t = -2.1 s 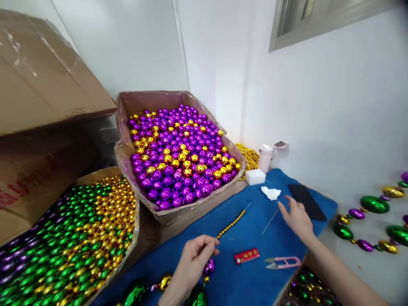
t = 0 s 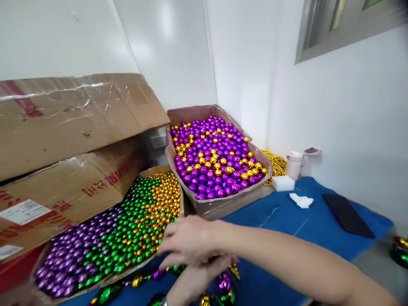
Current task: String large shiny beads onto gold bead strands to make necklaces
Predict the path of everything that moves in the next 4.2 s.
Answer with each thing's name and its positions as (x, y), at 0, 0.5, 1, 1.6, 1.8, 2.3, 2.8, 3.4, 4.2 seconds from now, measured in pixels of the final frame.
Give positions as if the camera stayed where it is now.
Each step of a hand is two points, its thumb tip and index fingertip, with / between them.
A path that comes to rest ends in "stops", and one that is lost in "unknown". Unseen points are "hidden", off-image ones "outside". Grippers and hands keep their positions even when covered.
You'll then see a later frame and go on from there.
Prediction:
purple, green and gold bead necklace: (182, 280) (177, 284) (172, 280) (187, 280) (186, 281) (192, 279) (197, 279) (200, 280) (190, 279)

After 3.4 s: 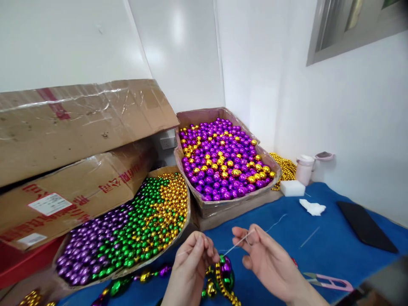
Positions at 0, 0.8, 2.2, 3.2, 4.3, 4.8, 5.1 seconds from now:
purple, green and gold bead necklace: (207, 279) (198, 276) (177, 276) (223, 257) (220, 255) (229, 261) (230, 256)
left hand: (206, 235)/(207, 249) (202, 222)/(206, 237) (146, 130)/(137, 146) (215, 193)/(215, 206) (209, 215)/(210, 227) (226, 220)/(225, 234) (234, 221)/(233, 232)
right hand: (254, 229)/(254, 242) (251, 204)/(247, 211) (183, 157)/(205, 159) (241, 216)/(244, 229) (235, 263)/(228, 248) (231, 225)/(234, 236) (236, 251)/(231, 265)

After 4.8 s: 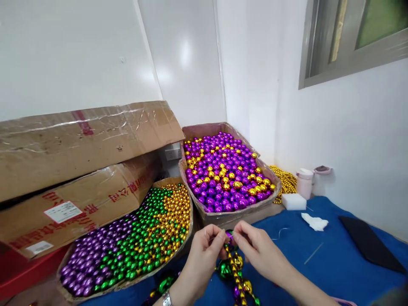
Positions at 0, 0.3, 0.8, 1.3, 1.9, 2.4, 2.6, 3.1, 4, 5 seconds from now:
purple, green and gold bead necklace: (231, 270) (231, 265) (233, 264) (225, 258) (205, 289) (199, 289) (197, 284) (197, 280) (191, 286) (198, 290)
left hand: (228, 230)/(227, 243) (235, 231)/(234, 242) (232, 237)/(230, 249) (211, 227)/(211, 237) (205, 265)/(209, 278) (191, 266)/(194, 274) (191, 267)/(193, 267) (181, 275)/(180, 287) (184, 289)/(185, 282) (164, 287)/outside
right hand: (233, 234)/(236, 246) (237, 260)/(233, 276) (249, 251)/(242, 253) (231, 263)/(223, 255) (217, 249)/(213, 255) (206, 250)/(206, 260) (200, 252)/(199, 262) (188, 259)/(189, 269) (182, 274)/(183, 286) (208, 249)/(213, 261)

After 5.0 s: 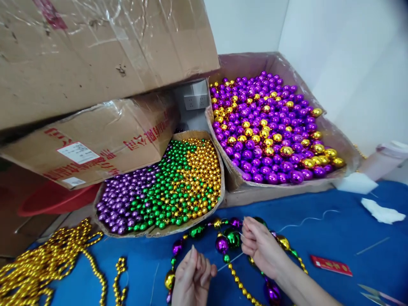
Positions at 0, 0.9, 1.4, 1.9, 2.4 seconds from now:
purple, green and gold bead necklace: (235, 259) (242, 260) (242, 258) (243, 255) (241, 260)
left hand: (195, 248)/(198, 271) (209, 247)/(215, 258) (210, 246)/(216, 257) (216, 249)/(219, 256) (214, 255)/(211, 255)
right hand: (245, 218)/(249, 230) (224, 248)/(214, 245) (222, 250)/(215, 248) (219, 263)/(213, 259) (239, 246)/(239, 256)

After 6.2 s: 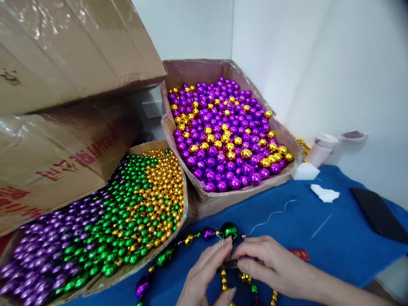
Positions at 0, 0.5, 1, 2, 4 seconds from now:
purple, green and gold bead necklace: (217, 263) (226, 261) (228, 257) (211, 262) hidden
pink thread snips: (235, 263) (281, 226) (292, 226) stops
red lighter: (301, 254) (301, 254) (282, 249) (242, 258) (290, 260)
left hand: (234, 286)/(230, 245) (223, 274)/(214, 233) (229, 267)/(213, 228) (244, 290)/(222, 234) unknown
right hand: (239, 267)/(232, 271) (277, 227)/(272, 221) (290, 255)/(281, 247) (239, 258)/(243, 249) unknown

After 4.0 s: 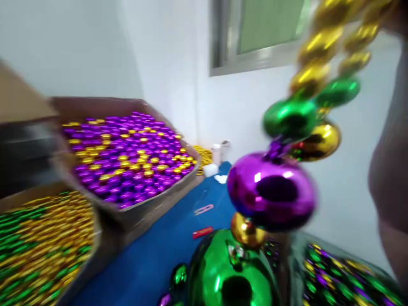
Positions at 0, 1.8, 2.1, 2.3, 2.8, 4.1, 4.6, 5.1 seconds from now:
long white thread: hidden (227, 197) (221, 203) (203, 208) (138, 245) (149, 247) (149, 247) (146, 255)

